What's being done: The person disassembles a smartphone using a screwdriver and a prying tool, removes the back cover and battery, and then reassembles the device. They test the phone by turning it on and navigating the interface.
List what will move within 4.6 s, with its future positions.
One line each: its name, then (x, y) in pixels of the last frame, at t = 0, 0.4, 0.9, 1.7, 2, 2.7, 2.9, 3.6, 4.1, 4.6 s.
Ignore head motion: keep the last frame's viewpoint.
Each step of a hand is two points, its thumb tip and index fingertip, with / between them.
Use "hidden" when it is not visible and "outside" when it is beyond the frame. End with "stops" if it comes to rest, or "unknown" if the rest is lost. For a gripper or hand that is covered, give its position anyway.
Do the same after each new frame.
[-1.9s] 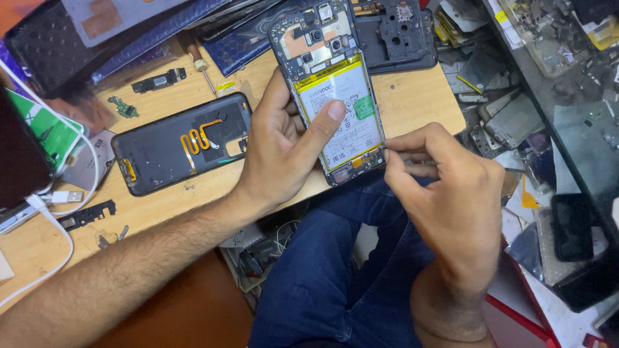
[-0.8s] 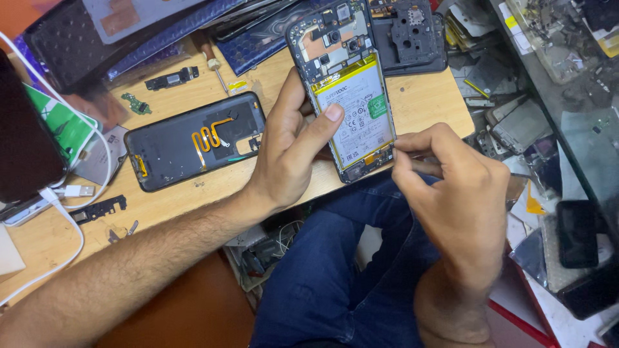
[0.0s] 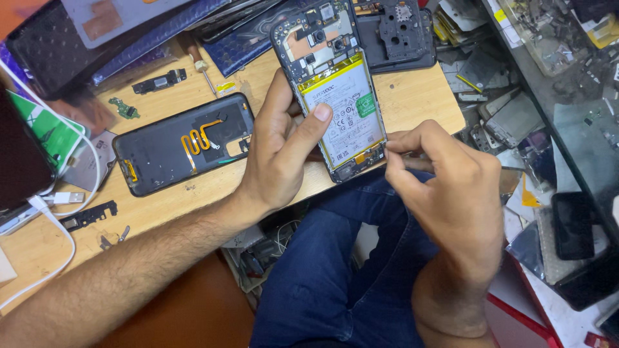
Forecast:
opened phone chassis with battery: (331, 90) (331, 90) (331, 92) (327, 94) (327, 90) (402, 102) (399, 108) (378, 101) (370, 111) (356, 107)
phone display panel with gray back: hidden hidden hidden hidden hidden (403, 106) (399, 111) (373, 110) (362, 127) (347, 116)
left hand: (325, 111)/(323, 68) (325, 112)/(322, 65) (330, 115)/(325, 72) (315, 111)/(319, 67) (313, 111)/(312, 59) (337, 111)/(323, 55) (346, 102)/(336, 37) (407, 175)/(337, 76) (379, 155)/(339, 66) (377, 130)/(329, 69)
right hand: (388, 152)/(402, 143) (389, 152)/(401, 141) (381, 149)/(394, 147) (396, 148)/(401, 131) (398, 139)/(411, 93) (472, 145)/(388, 82) (464, 135)/(370, 78) (422, 165)/(379, 109) (377, 135)/(354, 99) (381, 141)/(347, 99)

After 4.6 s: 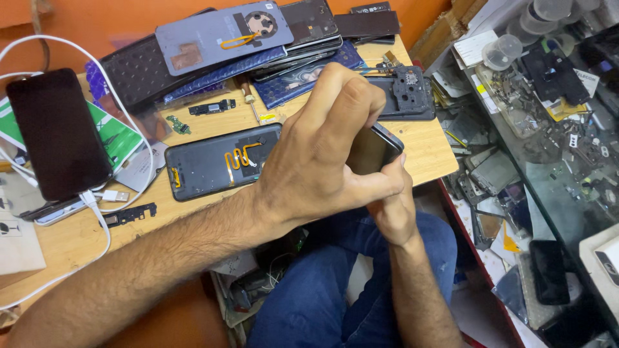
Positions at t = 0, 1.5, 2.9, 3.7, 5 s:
opened phone chassis with battery: (379, 145) (395, 141) (397, 141) (416, 138) (466, 137)
phone display panel with gray back: (371, 151) (370, 155) (338, 128) (359, 117) (400, 110)
left hand: (399, 161)/(373, 114) (386, 176)/(373, 122) (323, 88)/(352, 66) (329, 75)/(364, 73) (377, 174)/(370, 133)
right hand: (394, 175)/(366, 140) (401, 162)/(375, 127) (439, 143)/(388, 119) (459, 142)/(409, 118) (509, 159)/(463, 126)

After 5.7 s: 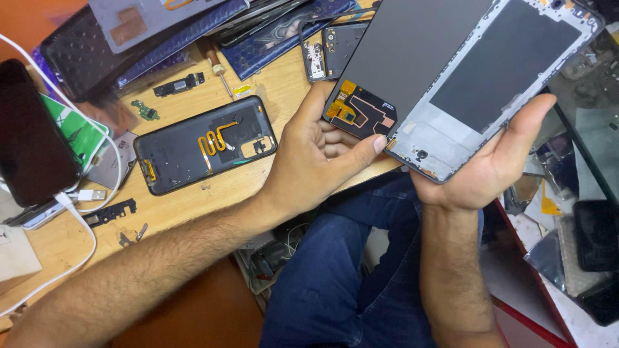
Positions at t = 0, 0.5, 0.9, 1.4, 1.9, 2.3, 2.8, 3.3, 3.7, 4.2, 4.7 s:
opened phone chassis with battery: (491, 82) (487, 83) (486, 83) (485, 84) (481, 80) (481, 79) (483, 79) (482, 81) (486, 80) (484, 85) (479, 86)
phone display panel with gray back: (401, 56) (402, 50) (409, 43) (407, 49) (405, 53) (405, 55) (405, 57) (404, 61) (406, 62) (401, 67) (397, 65)
left hand: (378, 143)/(365, 92) (377, 143)/(364, 94) (375, 141)/(362, 88) (356, 139)/(358, 91) (333, 141)/(361, 93) (340, 130)/(363, 96) (352, 127)/(363, 97) (338, 142)/(365, 98) stops

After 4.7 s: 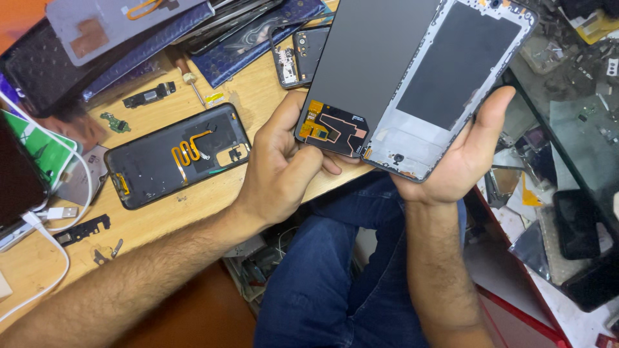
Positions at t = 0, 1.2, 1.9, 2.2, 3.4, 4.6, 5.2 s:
opened phone chassis with battery: (449, 85) (429, 89) (442, 79) (441, 78) (542, 27) outside (369, 14)
phone display panel with gray back: (366, 68) (339, 89) (326, 77) (322, 76) (345, 93) (335, 111) (310, 127)
left hand: (316, 147)/(339, 103) (299, 101)/(336, 86) (289, 97)/(331, 85) (287, 96)/(331, 77) (337, 95)/(333, 107) (316, 151)/(316, 128) (332, 163)/(290, 87)
right hand: (513, 97)/(444, 66) (431, 98)/(412, 64) (443, 89)/(415, 65) (443, 90)/(419, 62) (528, 30)/(531, 2) outside (350, 15)/outside

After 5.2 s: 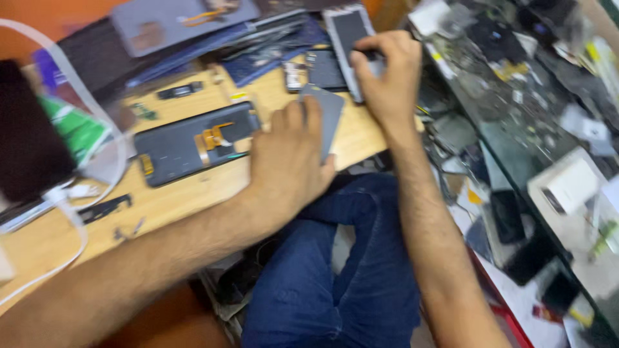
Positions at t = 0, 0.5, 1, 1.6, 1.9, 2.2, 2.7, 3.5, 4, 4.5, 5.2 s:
opened phone chassis with battery: (354, 50) (358, 83) (360, 55) stops
phone display panel with gray back: (319, 126) (272, 131) (305, 138) stops
smartphone in brown case: hidden (608, 299) (543, 274) (530, 289) (487, 246) (452, 196) (407, 168) (365, 184) (358, 183) stops
left hand: (333, 158)/(306, 93) (271, 162)/(263, 145) (329, 202)/(351, 188) (344, 224)/(361, 212) (351, 217)/(349, 214) (360, 214)/(357, 206) (360, 151)/(357, 124) (337, 113)/(366, 157) (328, 108)/(367, 150) (329, 108)/(363, 154) (333, 110)/(368, 149)
right hand: (350, 46)/(358, 36) (410, 79)/(426, 66) (530, 254)/(557, 278) (515, 285)/(524, 268) (509, 265)/(475, 229) (484, 212)/(444, 165) (442, 176)/(391, 147) (401, 193)/(343, 163) (350, 231)/(360, 164) (344, 234)/(355, 170) (338, 222)/(362, 174)

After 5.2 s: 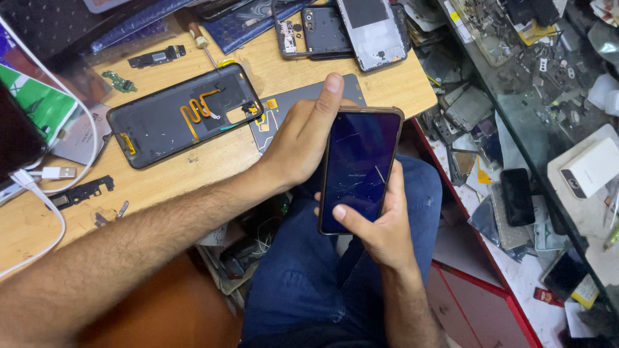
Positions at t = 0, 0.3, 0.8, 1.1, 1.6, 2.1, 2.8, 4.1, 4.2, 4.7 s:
smartphone in brown case: (360, 172) (360, 174) (425, 94) outside (357, 29) (349, 30) (353, 30) (350, 34) (352, 32) (355, 31)
left hand: (332, 79)/(372, 125) (330, 82)/(373, 125) (335, 77)/(376, 87) (344, 94)/(341, 62) (310, 68)/(314, 26) (306, 64)/(317, 29) (308, 63)/(318, 29) (310, 55)/(328, 49) (312, 50)/(332, 41) (305, 48)/(333, 36)
right hand: (337, 207)/(364, 154) (346, 211)/(370, 153) (464, 132)/(431, 82) (466, 21)/outside (358, 104)/(377, 13) (353, 111)/(370, 10) (358, 103)/(376, 8) (365, 106)/(373, 4) (368, 103)/(372, 10) (369, 102)/(366, 15)

